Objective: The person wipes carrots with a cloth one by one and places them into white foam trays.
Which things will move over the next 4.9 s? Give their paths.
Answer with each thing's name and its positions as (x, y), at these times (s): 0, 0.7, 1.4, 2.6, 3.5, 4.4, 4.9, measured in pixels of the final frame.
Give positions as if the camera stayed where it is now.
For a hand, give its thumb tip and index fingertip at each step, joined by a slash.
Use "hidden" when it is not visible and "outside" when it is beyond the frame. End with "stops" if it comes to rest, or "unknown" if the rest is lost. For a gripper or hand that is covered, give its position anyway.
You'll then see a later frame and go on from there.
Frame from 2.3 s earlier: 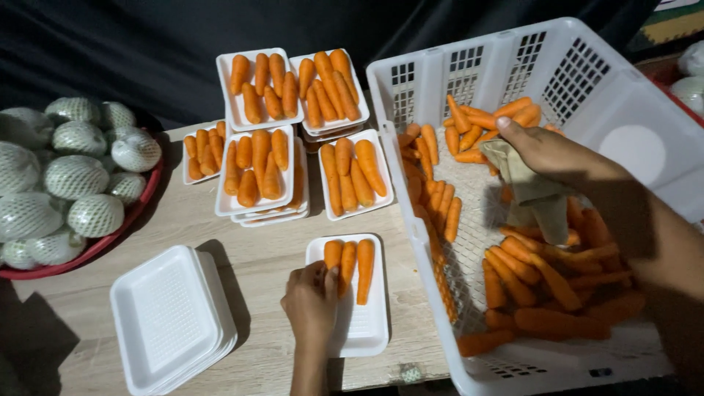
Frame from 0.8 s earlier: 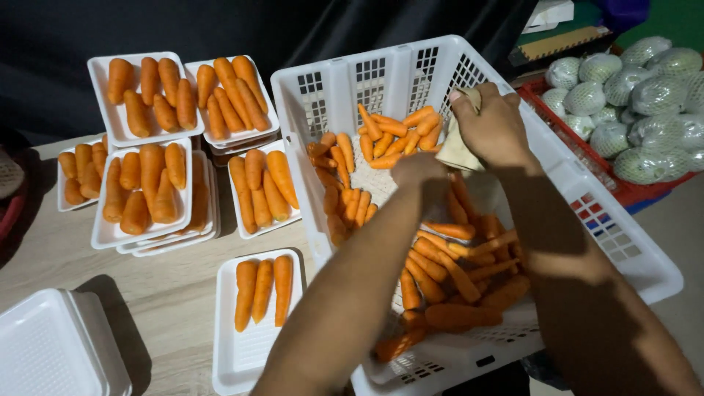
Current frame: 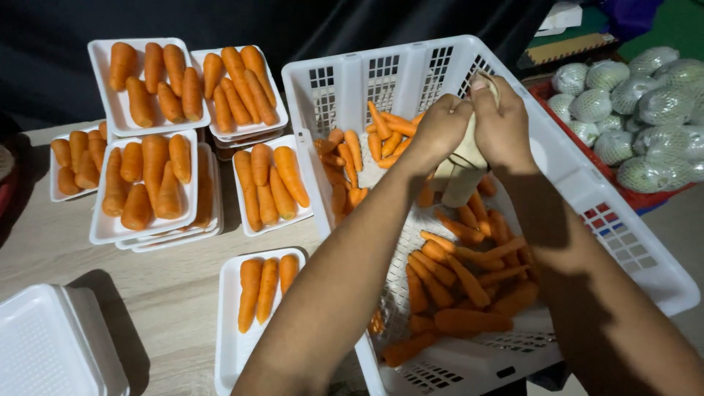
beige cloth: (464, 163) (487, 158) (476, 158) (477, 161) (492, 144) (481, 156) (474, 150)
short thick carrot: hidden (484, 126) (474, 113) (488, 110) (499, 96) (492, 94) (475, 87)
left hand: (474, 101)/(472, 111) (484, 126)/(488, 128) (473, 121)/(477, 116) (479, 126)/(496, 96) (502, 109)/(517, 84) (501, 107)/(510, 79) (497, 94)/(485, 93)
right hand: (477, 82)/(469, 80) (520, 79)/(505, 95) (495, 84)/(484, 96) (505, 76)/(481, 100) (529, 76)/(513, 88) (500, 77)/(471, 95) (514, 64)/(489, 84)

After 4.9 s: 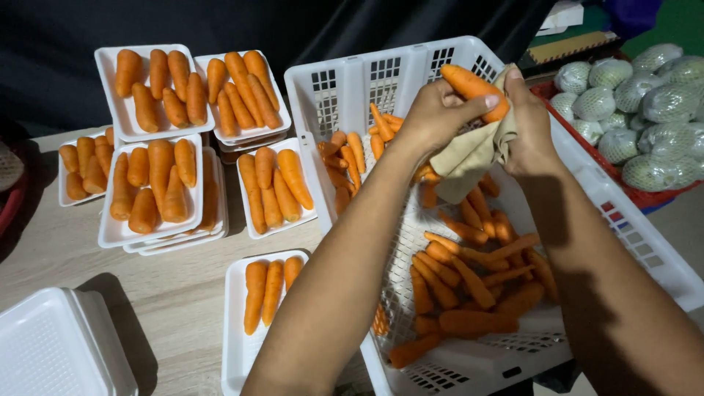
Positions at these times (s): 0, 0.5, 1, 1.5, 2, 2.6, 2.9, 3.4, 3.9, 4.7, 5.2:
beige cloth: (475, 154) (499, 161) (493, 138) (471, 162) (480, 161) (471, 168) (478, 170) (470, 167) (479, 164) (474, 168) (473, 160)
short thick carrot: (475, 91) (494, 114) (472, 91) (462, 98) (477, 103) (469, 113) (475, 123) (462, 121) (480, 123) (484, 99) (466, 95)
left hand: (497, 98)/(485, 97) (507, 132)/(496, 129) (495, 94)/(481, 94) (476, 84)/(472, 102) (501, 99)/(495, 96) (483, 91)/(473, 114) (488, 102)/(481, 116) (477, 106)/(468, 126) (485, 134)/(482, 134) (494, 92)/(488, 91) (490, 87)/(473, 91)
right hand: (514, 68)/(489, 88) (528, 66)/(513, 96) (557, 62)/(521, 79) (493, 80)/(483, 106) (507, 78)/(489, 98) (486, 86)/(467, 100) (496, 86)/(474, 105) (474, 87)/(462, 109) (500, 83)/(483, 101) (479, 132)/(477, 95) (489, 69)/(471, 89)

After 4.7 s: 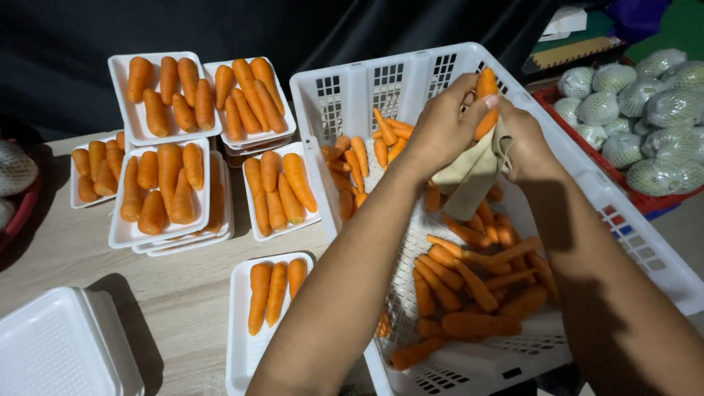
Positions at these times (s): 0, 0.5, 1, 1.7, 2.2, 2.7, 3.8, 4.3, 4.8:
beige cloth: (476, 171) (475, 163) (478, 163) (477, 154) (481, 154) (470, 156) (464, 173) (484, 174) (476, 165)
short thick carrot: (485, 102) (467, 99) (479, 101) (456, 108) (477, 103) (457, 106) (455, 137) (475, 141) (486, 115)
left hand: (495, 95)/(490, 95) (491, 91)/(475, 95) (497, 112)/(483, 101) (482, 98)/(471, 114) (495, 110)/(478, 106) (466, 86)/(468, 97) (457, 100)/(453, 116) (485, 122)/(482, 125) (485, 109)/(479, 116)
right hand: (481, 135)/(479, 99) (490, 73)/(473, 94) (502, 78)/(484, 99) (501, 78)/(487, 97) (521, 77)/(507, 94) (490, 79)/(475, 75) (458, 97)/(452, 110) (482, 96)/(471, 114) (499, 79)/(477, 98)

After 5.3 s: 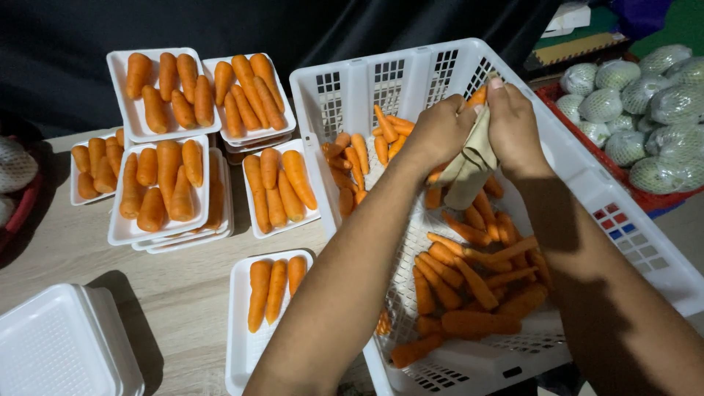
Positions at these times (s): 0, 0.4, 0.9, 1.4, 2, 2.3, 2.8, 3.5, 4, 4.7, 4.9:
beige cloth: (471, 163) (477, 165) (475, 168) (487, 155) (474, 163) (479, 159) (477, 169) (472, 178) stops
short thick carrot: (475, 101) (481, 107) (477, 110) (503, 108) (483, 78) (473, 70) (386, 31) (228, 290) (276, 349) (276, 340) (276, 337)
left hand: (475, 105)/(471, 123) (487, 113)/(479, 124) (476, 118)/(468, 133) (503, 115)/(507, 98) (487, 72)/(483, 56) (474, 69)/(470, 50) (366, 22)/(377, 43) (216, 298)/(201, 289) (285, 327)/(264, 329) (292, 302)/(272, 304) (344, 254)/(344, 236)
right hand: (492, 75)/(474, 96) (497, 73)/(472, 95) (493, 84)/(474, 94) (521, 72)/(502, 94) (496, 71)/(465, 105) (482, 73)/(458, 121) (467, 97)/(445, 137) (460, 104)/(452, 143) (463, 104)/(447, 140) (457, 106)/(441, 140) (454, 105)/(442, 145)

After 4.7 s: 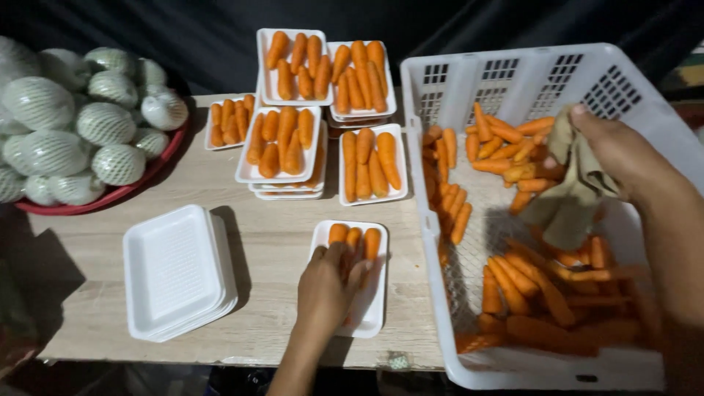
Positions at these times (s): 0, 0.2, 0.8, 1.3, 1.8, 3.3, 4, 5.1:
beige cloth: (572, 185) (579, 183) (589, 147) (591, 167) (598, 155) (606, 153) (602, 168) (588, 162)
short thick carrot: (357, 280) (363, 273) (386, 249) stops
long tapered carrot: hidden hidden hidden hidden (550, 126) (581, 156) (584, 139) (567, 113)
left hand: (366, 263)/(348, 261) (431, 223)/(433, 208) (558, 165)/(551, 159) (544, 195)/(542, 183) (540, 118)/(539, 128) (601, 146)/(610, 139) (574, 158)/(581, 143) (575, 108)/(564, 124)
right hand: (575, 106)/(547, 140) (573, 104)/(548, 144) (588, 107)/(604, 113) (587, 108)/(599, 116) (611, 98)/(622, 107) (616, 93)/(630, 84) (607, 99)/(602, 112) (578, 97)/(579, 100)

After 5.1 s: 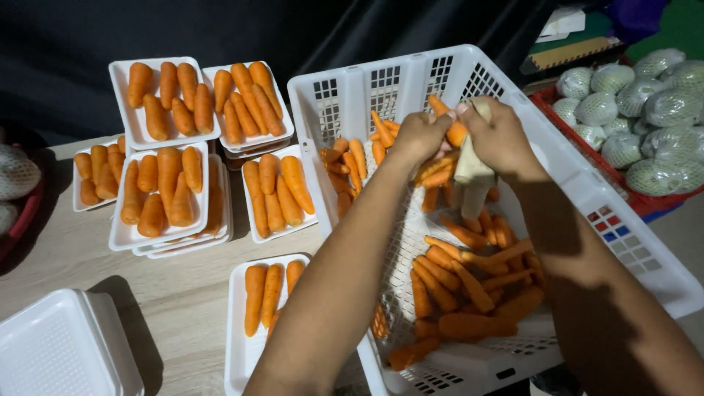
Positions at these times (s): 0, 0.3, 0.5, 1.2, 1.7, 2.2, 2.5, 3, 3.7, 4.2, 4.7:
beige cloth: (475, 163) (476, 155) (453, 167) (503, 161) (455, 170) (484, 166) (502, 150) (456, 170) (497, 151) (491, 153) (468, 179)
long tapered carrot: (448, 121) (449, 109) (458, 118) (491, 147) (487, 144) (483, 141) (489, 129) (486, 129) (482, 129) (500, 117) (468, 101)
left hand: (453, 116)/(449, 131) (450, 105)/(450, 111) (441, 104)/(455, 109) (478, 135)/(486, 143) (446, 103)/(456, 128) (478, 126)/(482, 149) (471, 107)/(482, 126) (466, 114)/(463, 130) (468, 118)/(474, 135) (501, 111)/(474, 137) (484, 102)/(471, 118)
right hand: (454, 106)/(456, 107) (474, 90)/(467, 101) (450, 105)/(449, 76) (534, 91)/(520, 100) (459, 98)/(468, 73) (506, 96)/(490, 103) (549, 90)/(533, 94) (460, 98)/(473, 79) (522, 96)/(500, 101) (523, 93)/(491, 108) (475, 99)/(469, 102)

